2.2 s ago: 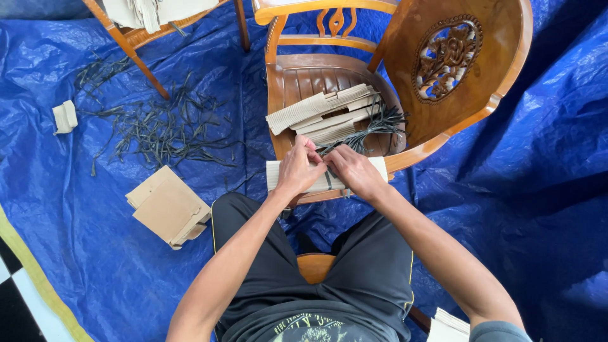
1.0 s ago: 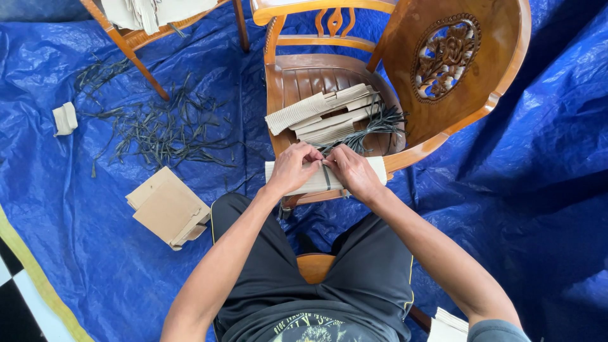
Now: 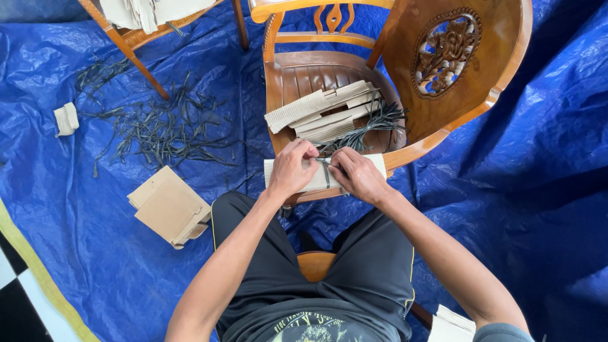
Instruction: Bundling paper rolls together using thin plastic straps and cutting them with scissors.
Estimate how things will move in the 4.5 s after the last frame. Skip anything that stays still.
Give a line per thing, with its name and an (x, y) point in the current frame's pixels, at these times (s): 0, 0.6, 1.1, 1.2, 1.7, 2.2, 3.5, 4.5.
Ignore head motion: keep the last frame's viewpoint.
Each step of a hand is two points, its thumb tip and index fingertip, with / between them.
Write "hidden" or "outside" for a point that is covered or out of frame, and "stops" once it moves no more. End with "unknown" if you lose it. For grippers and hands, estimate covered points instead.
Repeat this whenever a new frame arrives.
bunch of dark plastic straps: (372, 125) (372, 125) (372, 125) (372, 125) (353, 124) (360, 138) (338, 87) (345, 101)
left hand: (312, 159)/(310, 157) (320, 159)/(321, 152) (309, 149)/(302, 156) (307, 149)/(300, 159) (299, 151)/(293, 159) (299, 152)/(293, 160) (314, 98)/(308, 101) (313, 103)/(315, 109)
right hand: (331, 169)/(337, 164) (336, 159)/(341, 155) (365, 113)/(365, 116) (361, 113)/(363, 114) (364, 136)/(352, 132) (367, 155)/(360, 150) (354, 116)/(358, 102) (349, 122)/(348, 97)

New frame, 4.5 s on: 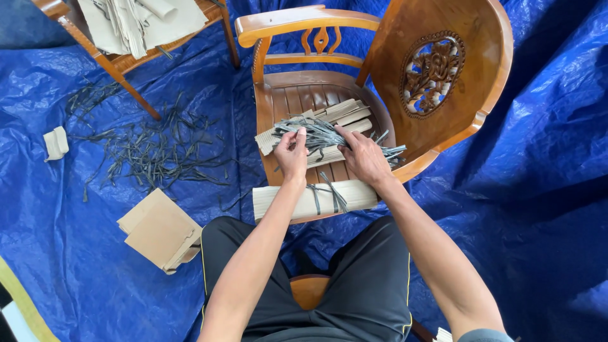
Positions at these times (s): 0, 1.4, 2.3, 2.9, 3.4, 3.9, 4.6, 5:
bunch of dark plastic straps: (333, 138) (346, 142) (343, 147) (327, 161) stops
thin grey plastic strap: hidden (294, 135) (275, 134) (327, 153) (324, 150) (330, 123) (396, 181) (320, 222)
left hand: (303, 129)/(306, 134) (265, 131)/(273, 132) (258, 133)/(266, 136) (330, 158)/(324, 157) (322, 152)/(317, 155) (314, 146)/(313, 143) (306, 178)/(303, 176) (308, 210)/(299, 171)
right hand: (340, 149)/(337, 124) (353, 148)/(351, 131) (351, 147)/(356, 126) (337, 161)/(333, 146) (337, 155)/(336, 153) (355, 134)/(356, 133) (427, 164)/(415, 163) (324, 230)/(319, 230)

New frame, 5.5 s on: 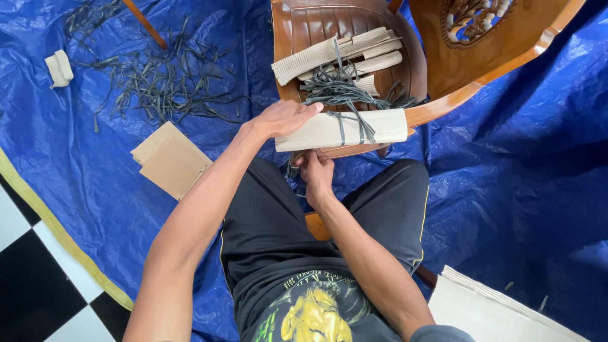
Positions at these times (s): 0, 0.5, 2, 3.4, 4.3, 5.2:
thin grey plastic strap: (304, 158) (310, 159) (308, 124) (308, 123) (307, 128) (310, 122)
left hand: (320, 108)/(307, 119) (321, 106)/(297, 111) (302, 117)/(302, 113) (311, 136)/(292, 120) (302, 127)/(301, 113) (310, 138)/(304, 139)
right hand: (309, 150)/(300, 157) (316, 148)/(310, 151) (323, 136)/(313, 123) (307, 118)/(311, 116) (317, 133)/(313, 123) (315, 98)/(319, 96)

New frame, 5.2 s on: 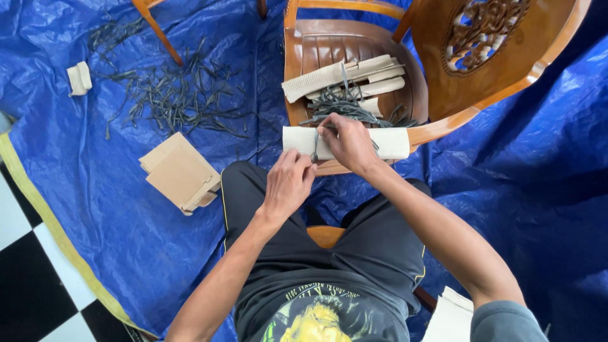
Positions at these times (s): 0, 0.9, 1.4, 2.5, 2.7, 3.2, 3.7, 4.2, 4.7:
left hand: (315, 167)/(309, 168) (321, 165)/(314, 170) (316, 164)/(314, 168) (313, 155)/(307, 154) (315, 156)/(311, 156) (316, 157)/(316, 141) (316, 152)/(306, 137) (312, 148)/(314, 144) (310, 144)/(304, 141)
right hand: (321, 130)/(325, 128) (317, 145)/(320, 141) (324, 140)/(326, 143) (316, 149)/(319, 152) (318, 148)/(320, 149) (320, 154)/(319, 155) (324, 157)/(321, 149) (322, 153)/(326, 150) (326, 166)/(330, 164)

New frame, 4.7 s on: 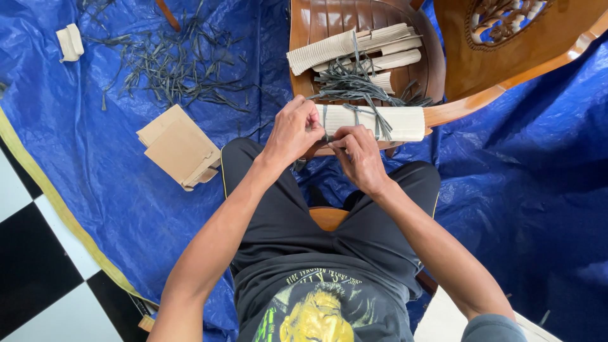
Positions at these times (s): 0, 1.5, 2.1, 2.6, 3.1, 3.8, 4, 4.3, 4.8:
bunch of dark plastic straps: (356, 86) (350, 106) (375, 68) (386, 65) (391, 71) (373, 73) (376, 69) (365, 68) (370, 65)
thin grey plastic strap: (326, 131) (321, 120) stops
thin grey plastic strap: hidden hidden hidden (350, 36) (345, 39) (325, 41) (287, 12) outside (439, 52)
left hand: (316, 124)/(311, 120) (337, 89)/(326, 99) (337, 89)/(326, 96) (345, 43)/(339, 45) (353, 51)/(345, 56) (320, 31)/(326, 36) outside/(279, 1) outside (430, 64)/(435, 56)
right hand: (333, 147)/(338, 145) (364, 122)/(363, 106) (369, 79)/(376, 60) (372, 74)/(381, 51) (372, 80)/(379, 57) (375, 80)/(382, 69) (377, 82)/(381, 67) (375, 75)/(392, 42) (451, 93)/(431, 98)

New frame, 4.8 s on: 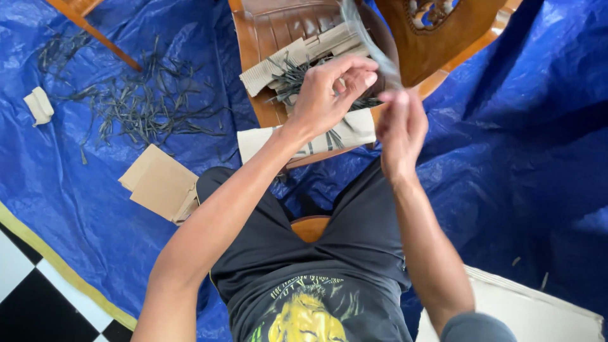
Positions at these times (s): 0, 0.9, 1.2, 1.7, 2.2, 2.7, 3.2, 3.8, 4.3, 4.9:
thin grey plastic strap: (378, 59) (374, 134) (372, 140) (371, 145) (377, 147) (359, 102) (345, 83) (350, 120) (349, 123) (349, 128)
left hand: (367, 76)/(372, 66) (357, 106)/(342, 117) (349, 114)/(345, 120) (344, 127)/(353, 122) (347, 128)/(350, 126) (352, 91)/(351, 94) (340, 92)/(333, 86) (355, 92)/(349, 90) (347, 130)/(356, 120) (349, 130)/(351, 123)
right hand: (402, 95)/(384, 102) (345, 138)/(344, 139) (348, 136)/(349, 137) (350, 136)/(351, 137) (354, 137)/(354, 139) (360, 141)/(353, 147) (362, 149)/(353, 154) (356, 162)/(348, 166) (354, 132)/(354, 138) (359, 138)/(353, 131)

